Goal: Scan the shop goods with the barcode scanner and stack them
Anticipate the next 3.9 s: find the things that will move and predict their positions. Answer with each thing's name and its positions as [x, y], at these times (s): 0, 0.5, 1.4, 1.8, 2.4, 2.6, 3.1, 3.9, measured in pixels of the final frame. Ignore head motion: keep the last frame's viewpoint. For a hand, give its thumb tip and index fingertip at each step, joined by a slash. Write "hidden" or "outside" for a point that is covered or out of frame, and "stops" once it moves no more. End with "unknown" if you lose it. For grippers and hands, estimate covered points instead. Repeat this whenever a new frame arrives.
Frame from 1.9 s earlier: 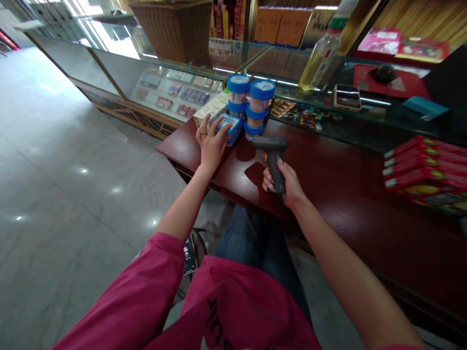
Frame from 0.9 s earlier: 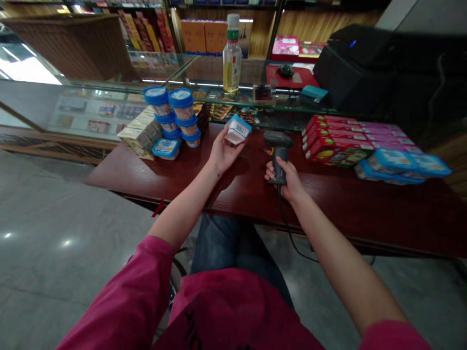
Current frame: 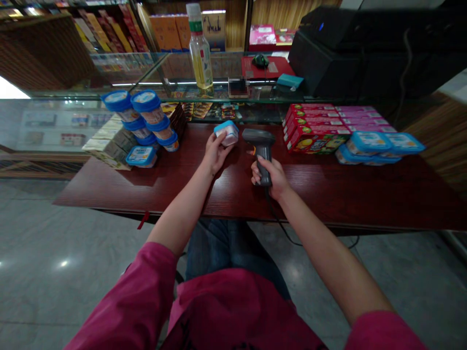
dark gray barcode scanner: [262, 152] [380, 165] [455, 179] [456, 179] outside [426, 179] [219, 157] [218, 159]
rectangular blue-lidded tub: [227, 133] [270, 134] [406, 129] [421, 116] [426, 131] stops
rectangular blue-lidded tub: [142, 157] [142, 157] [142, 157] [142, 157] [142, 157] [142, 157] [146, 155] [177, 148]
left hand: [226, 131]/[223, 131] [262, 132]/[266, 126] [390, 132]/[406, 112] [402, 123]/[413, 109] [395, 143]/[431, 114] [328, 151]/[352, 133] [155, 156]/[136, 141] [162, 143]/[171, 145]
right hand: [256, 155]/[252, 155] [363, 171]/[358, 173] [445, 177]/[429, 173] [445, 177]/[429, 175] [460, 184]/[446, 180] [404, 182]/[403, 178] [213, 165]/[212, 162] [215, 167]/[213, 168]

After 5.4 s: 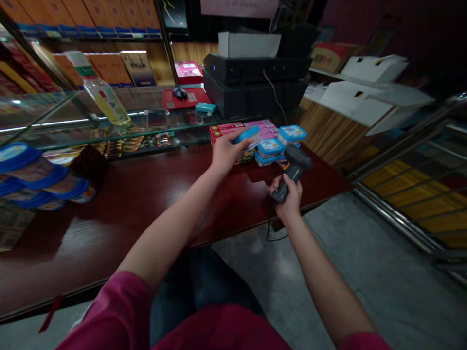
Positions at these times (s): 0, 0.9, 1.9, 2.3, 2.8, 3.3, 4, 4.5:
dark gray barcode scanner: [293, 169] [306, 174] [269, 172] [178, 178] [143, 188] [142, 183] [145, 186] [188, 174]
rectangular blue-lidded tub: [248, 135] [274, 138] stops
round blue-lidded cup: [22, 161] [22, 161] [22, 161] [22, 161] [23, 162] [47, 166] [115, 181] [138, 188]
left hand: [253, 139]/[251, 133] [269, 147]/[275, 140] [214, 170]/[222, 154] [86, 180]/[52, 162] [49, 169]/[26, 153] [66, 170]/[16, 153] [113, 179]/[106, 171] [152, 195]/[142, 182]
right hand: [282, 174]/[283, 172] [298, 174]/[295, 174] [259, 179]/[259, 175] [173, 184]/[170, 183] [138, 189]/[135, 195] [136, 184]/[135, 189] [144, 177]/[136, 193] [176, 185]/[183, 178]

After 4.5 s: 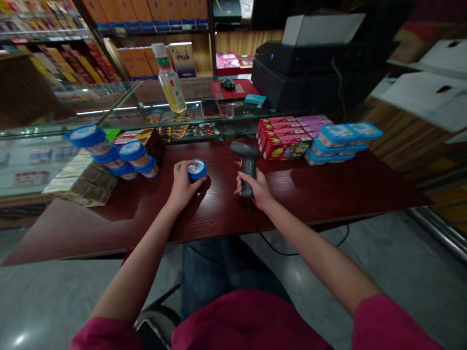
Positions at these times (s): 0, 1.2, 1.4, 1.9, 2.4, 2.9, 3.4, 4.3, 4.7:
dark gray barcode scanner: [247, 163] [357, 170] [357, 169] [341, 169] [218, 167] [204, 175] [209, 169] [211, 168] [216, 164]
round blue-lidded cup: [196, 171] [306, 155] [306, 156] [309, 157] [302, 159] stops
round blue-lidded cup: [136, 155] [136, 155] [136, 155] [136, 155] [136, 155] [139, 154] [168, 158] [178, 161] [180, 159]
left hand: [206, 179]/[199, 166] [299, 162]/[305, 156] [301, 162]/[305, 156] [298, 166]/[308, 151] [158, 164]/[138, 149] [147, 162]/[133, 152] [165, 158]/[153, 148] [175, 162]/[172, 151] [178, 162]/[172, 155]
right hand: [238, 172]/[239, 167] [335, 175]/[340, 167] [333, 176]/[338, 167] [317, 177]/[326, 175] [212, 178]/[209, 173] [197, 185]/[200, 181] [204, 176]/[207, 177] [205, 173]/[209, 176] [209, 171]/[211, 169]

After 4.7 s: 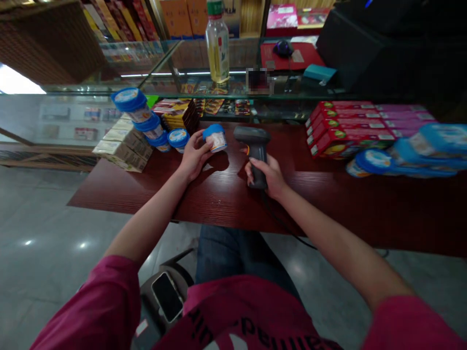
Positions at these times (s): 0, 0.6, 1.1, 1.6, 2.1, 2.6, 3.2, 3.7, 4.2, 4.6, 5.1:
dark gray barcode scanner: [256, 151] [395, 172] [409, 180] [349, 171] [255, 143] [261, 146] [260, 146] [260, 147] [266, 146] [365, 166] outside
round blue-lidded cup: [215, 138] [322, 157] [344, 161] stops
round blue-lidded cup: [180, 140] [180, 140] [180, 140] [180, 140] [181, 137] [209, 133] [216, 128] [225, 130] [222, 130] [282, 135] [401, 147]
left hand: [213, 141]/[206, 131] [313, 167]/[319, 152] [328, 166]/[341, 156] [283, 149]/[289, 134] [193, 141]/[183, 123] [206, 131]/[203, 125] [211, 114]/[221, 118] [216, 119]/[225, 124] [215, 120]/[217, 120] [285, 136]/[273, 123] [384, 156]/[407, 135]
right hand: [249, 158]/[248, 155] [362, 179]/[370, 178] [377, 186]/[381, 180] [333, 183]/[333, 177] [246, 152]/[250, 147] [253, 156]/[252, 151] [253, 155]/[252, 152] [252, 156]/[254, 154] [256, 156]/[256, 148] [342, 174]/[345, 172] [429, 196]/[440, 188]

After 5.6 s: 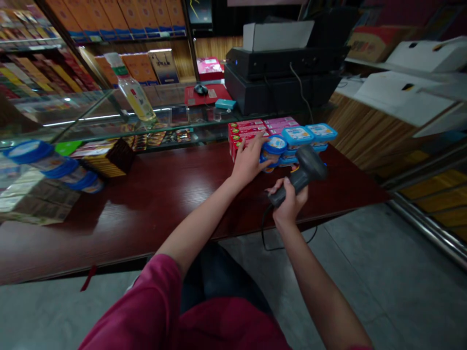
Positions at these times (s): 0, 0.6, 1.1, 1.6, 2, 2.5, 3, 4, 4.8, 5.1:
dark gray barcode scanner: [303, 172] [207, 171] [165, 178] [184, 171] [210, 170] [206, 172] [206, 175] [236, 171] [286, 172] [274, 173]
round blue-lidded cup: [35, 157] [35, 157] [31, 157] [110, 149] [178, 160] [179, 164] [181, 160] [190, 163] [253, 152] [252, 154]
left hand: [271, 159]/[272, 139] [122, 165]/[97, 152] [55, 154]/[6, 137] [110, 142]/[104, 136] [168, 150]/[176, 154] [166, 151]/[182, 153] [179, 157]/[176, 150] [194, 164]/[188, 151] [255, 159]/[254, 141] [243, 164]/[238, 136]
right hand: [284, 177]/[292, 171] [198, 182]/[202, 174] [157, 187]/[164, 183] [177, 179]/[183, 177] [204, 176]/[206, 173] [201, 179]/[205, 179] [200, 181]/[203, 179] [225, 181]/[231, 178] [271, 179]/[278, 176] [257, 183]/[265, 181]

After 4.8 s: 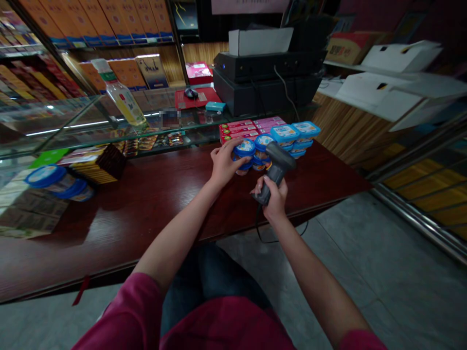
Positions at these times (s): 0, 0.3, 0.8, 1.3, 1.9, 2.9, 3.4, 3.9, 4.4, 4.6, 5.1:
dark gray barcode scanner: [276, 168] [264, 169] [155, 192] [124, 197] [145, 185] [146, 190] [147, 189] [194, 173] [289, 175] stops
round blue-lidded cup: [51, 179] [51, 179] [51, 179] [57, 179] [96, 180] [118, 180] [115, 181] [144, 168] [258, 120] [267, 128] [270, 130]
left hand: [247, 158]/[245, 141] [235, 163]/[229, 137] [88, 183]/[58, 167] [67, 182]/[59, 171] [79, 174]/[87, 172] [117, 174]/[118, 177] [114, 175]/[116, 177] [150, 169]/[147, 157] [264, 129]/[256, 110] [273, 135]/[268, 116] [249, 135]/[244, 117]
right hand: [263, 175]/[269, 173] [249, 180]/[257, 178] [146, 204]/[160, 199] [113, 205]/[129, 202] [140, 191]/[148, 194] [135, 200]/[148, 195] [137, 199]/[150, 194] [181, 194]/[189, 178] [269, 180]/[275, 176] [273, 178]/[278, 174] [265, 186]/[273, 179]

